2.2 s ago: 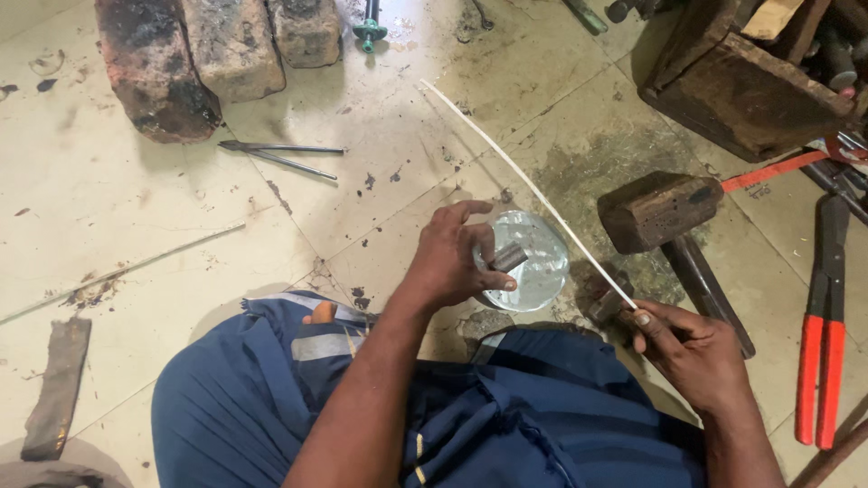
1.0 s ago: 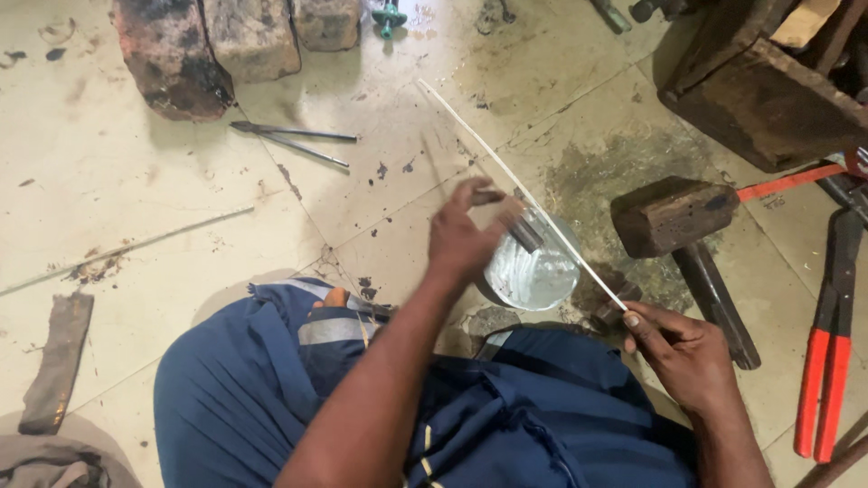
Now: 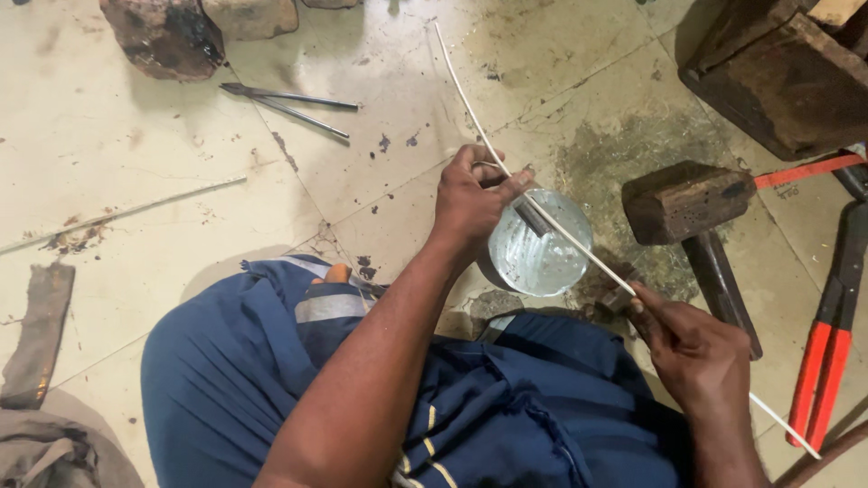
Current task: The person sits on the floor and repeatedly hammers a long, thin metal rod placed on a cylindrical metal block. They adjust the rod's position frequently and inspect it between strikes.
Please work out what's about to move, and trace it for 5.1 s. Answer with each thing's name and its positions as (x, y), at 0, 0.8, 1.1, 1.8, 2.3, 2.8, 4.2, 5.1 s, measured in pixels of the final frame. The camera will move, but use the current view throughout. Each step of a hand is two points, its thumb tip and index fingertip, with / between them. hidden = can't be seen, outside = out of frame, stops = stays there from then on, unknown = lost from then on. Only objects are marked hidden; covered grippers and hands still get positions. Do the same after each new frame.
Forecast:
long thin silver metal rod: (576, 244) (562, 231) (556, 231) (556, 237) (560, 238) (559, 238) (570, 245) (554, 239)
small rusty hammer with wooden handle: (624, 301) (624, 301) (624, 301) (624, 301) (646, 315) (603, 231) (793, 313) (597, 230)
small dark grooved metal die: (533, 217) (532, 215) (535, 217) (539, 216) (542, 219) (542, 221) (550, 225) (541, 225)
left hand: (526, 180)/(500, 164) (525, 172)/(508, 151) (528, 169)/(516, 148) (526, 167)/(512, 158) (531, 166)/(511, 156) (532, 165)/(508, 158) (538, 171)/(510, 139) (534, 171)/(514, 160)
right hand: (636, 311)/(643, 282) (626, 340)/(626, 308) (615, 344)/(613, 311) (607, 341)/(607, 312) (656, 354)/(672, 314) (641, 280)/(649, 228) (671, 308)/(663, 280) (649, 293)/(642, 247)

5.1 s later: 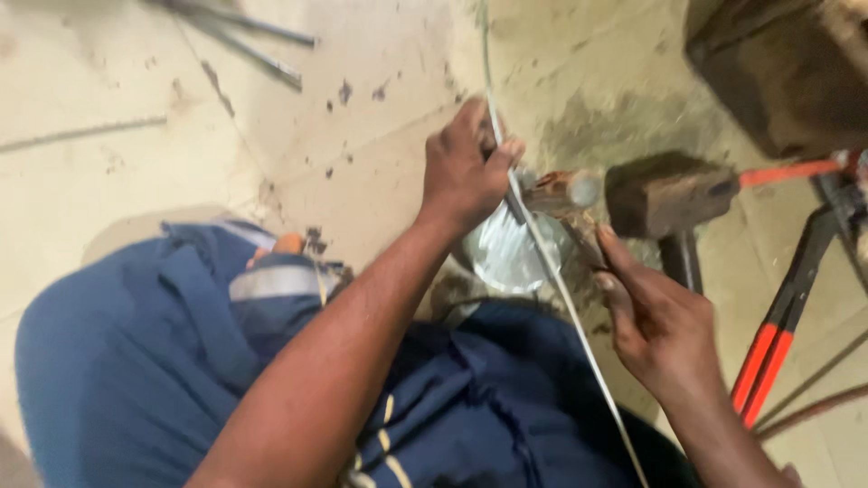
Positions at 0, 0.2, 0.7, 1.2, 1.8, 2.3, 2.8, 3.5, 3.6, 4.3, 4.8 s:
long thin silver metal rod: (528, 220) (532, 221) (521, 217) (527, 222) (533, 220) (532, 217) (526, 218) (534, 215) (534, 214) (552, 208) (542, 208)
small rusty hammer with wooden handle: (586, 233) (799, 263) (574, 227) (638, 227) (623, 280) (668, 249) (588, 253) (635, 292) (641, 297) (666, 263) (650, 267)
left hand: (516, 142)/(495, 127) (513, 146)/(492, 120) (507, 150)/(484, 147) (508, 144)/(485, 134) (515, 142)/(494, 128) (516, 143)/(498, 118) (517, 140)/(488, 92) (521, 146)/(500, 128) (521, 145)/(501, 126) (532, 152)/(520, 140) (522, 153)/(512, 145)
right hand: (618, 288)/(618, 240) (668, 306)/(671, 261) (588, 277)/(603, 218) (637, 270)/(647, 218) (589, 339)/(612, 323) (659, 292)/(680, 233) (606, 298)/(615, 249) (609, 359)/(623, 321) (603, 353)/(621, 315) (629, 317)/(647, 282) (612, 321)/(632, 288)

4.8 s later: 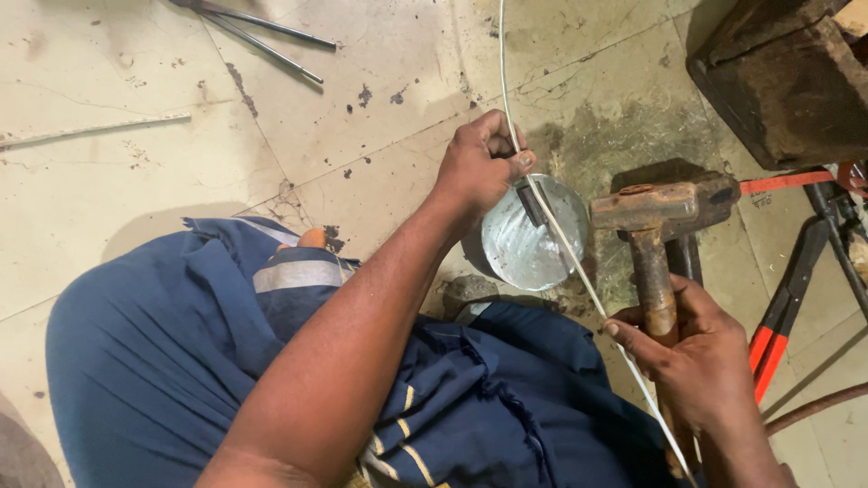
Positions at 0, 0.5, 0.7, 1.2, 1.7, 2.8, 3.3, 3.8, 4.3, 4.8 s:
small rusty hammer with wooden handle: (652, 271) (657, 240) (608, 235) (592, 235) (627, 231) (616, 226) (780, 240) (790, 287) (579, 243) (701, 237)
left hand: (529, 159)/(519, 151) (527, 158)/(519, 152) (531, 157)/(519, 152) (528, 135)/(512, 115) (527, 132)/(509, 118) (525, 130)/(507, 79) (523, 132)/(508, 90) (517, 140)/(501, 114) (513, 138)/(494, 93) (513, 143)/(501, 123)
right hand: (615, 323)/(634, 291) (645, 284)/(681, 225) (609, 275)/(625, 222) (594, 280)/(611, 224) (631, 275)/(645, 230) (629, 278)/(644, 218) (682, 316)/(688, 287) (637, 334)/(663, 271) (606, 317)/(616, 265) (664, 266)/(711, 210)

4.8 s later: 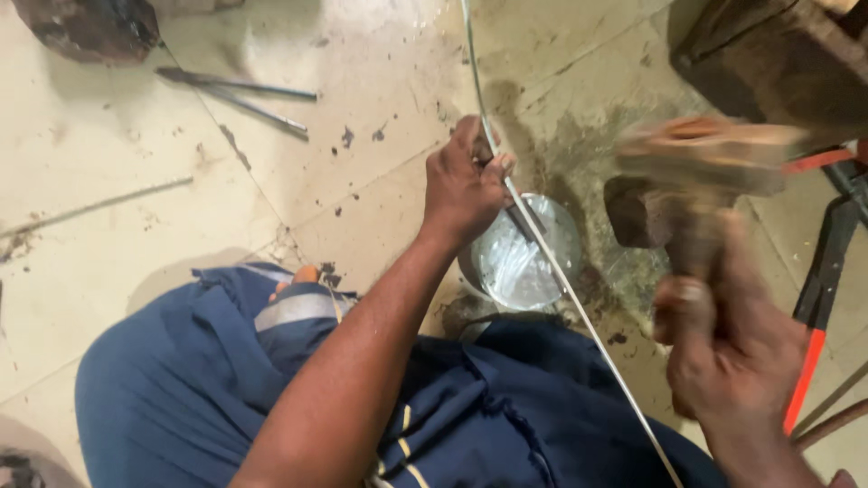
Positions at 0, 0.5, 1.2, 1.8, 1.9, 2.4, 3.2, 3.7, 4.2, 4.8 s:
long thin silver metal rod: (534, 232) (531, 227) (530, 231) (552, 228) (559, 226) (548, 227) (548, 231) (553, 229) (545, 233) (545, 237)
small rusty hammer with wooden handle: (697, 237) (573, 243) (596, 294) (666, 293) (669, 286) (657, 265) (642, 260) (633, 274) (627, 274) (644, 257)
left hand: (504, 158)/(488, 141) (503, 161)/(491, 142) (509, 137)/(502, 122) (551, 150)/(546, 121) (557, 159)/(556, 133) (529, 172)/(509, 148) (521, 171)/(495, 151) (548, 163)/(530, 130) (523, 155)/(520, 138) (532, 154)/(528, 130)
right hand: (662, 271)/(704, 208) (599, 282)/(608, 223) (569, 351)/(588, 323) (620, 356)/(637, 327) (625, 342)/(640, 315) (623, 327)/(640, 296) (616, 325)/(633, 296) (585, 338)/(611, 308) (582, 339)/(607, 306) (645, 308)/(669, 257)

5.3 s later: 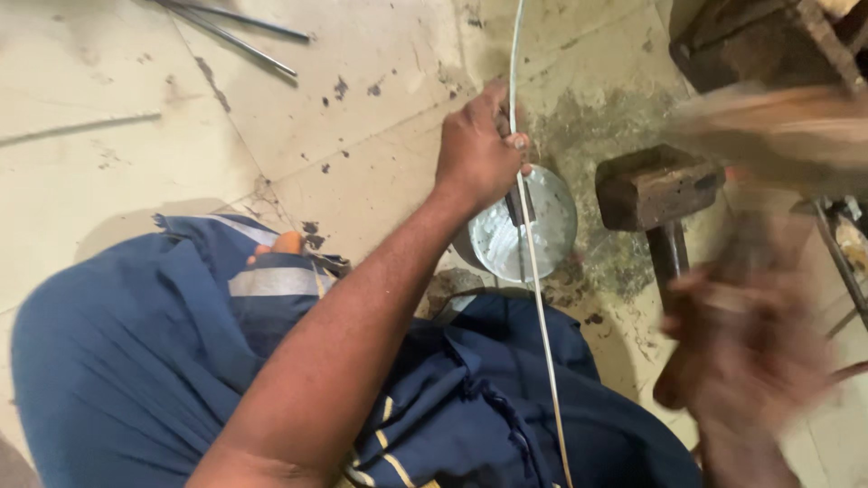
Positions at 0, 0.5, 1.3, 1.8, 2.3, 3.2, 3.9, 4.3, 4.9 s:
long thin silver metal rod: (526, 217) (525, 224) (527, 226) (527, 226) (530, 233) (528, 226) (526, 222) (520, 225) (507, 217)
small rusty hammer with wooden handle: (753, 230) (794, 322) (799, 318) (583, 257) (568, 259) (585, 263) (799, 335) (802, 330) (652, 231)
left hand: (518, 134)/(510, 89) (509, 142)/(500, 96) (515, 136)/(502, 78) (516, 133)/(509, 90) (517, 128)/(509, 87) (521, 128)/(519, 94) (519, 136)/(516, 110) (513, 139)/(510, 113) (502, 150)/(501, 124)
right hand: (664, 303)/(662, 276) (672, 313)/(681, 271) (752, 346)/(740, 337) (543, 312)/(585, 258) (537, 304)/(549, 283) (599, 305)/(613, 250) (690, 337)/(688, 306) (646, 346)/(683, 300) (590, 282)/(622, 227)

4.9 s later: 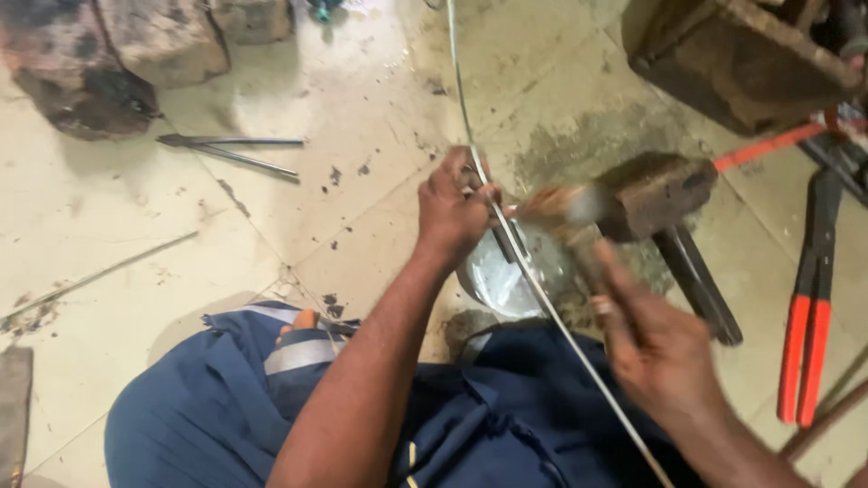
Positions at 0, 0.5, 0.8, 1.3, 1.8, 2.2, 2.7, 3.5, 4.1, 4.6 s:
long thin silver metal rod: (514, 248) (514, 260) (510, 259) (500, 244) (548, 195) (569, 201) (553, 233) (541, 240) stops
small rusty hammer with wooden handle: (591, 258) (688, 251) (632, 253) (635, 322) (634, 315) (634, 315) (634, 315) (634, 315) (634, 315) (650, 305)
small dark grooved metal die: (509, 240) (504, 243) (500, 241) (498, 240) (516, 244) (516, 244) (519, 239) (524, 234) stops
left hand: (495, 188)/(488, 165) (485, 188)/(474, 161) (484, 188)/(475, 164) (484, 188)/(478, 172) (527, 168)/(515, 154) (540, 173)/(534, 153) (545, 207)/(527, 142) (512, 179)/(497, 157) (505, 178)/(494, 159) (512, 175)/(500, 149)
right hand: (595, 300)/(608, 243) (633, 282)/(673, 212) (631, 310)/(642, 262) (647, 338)/(631, 315) (663, 356)/(650, 336) (691, 376)/(681, 358) (687, 387)/(680, 361) (629, 368)/(627, 333) (617, 370)/(613, 333) (664, 345)/(673, 318)

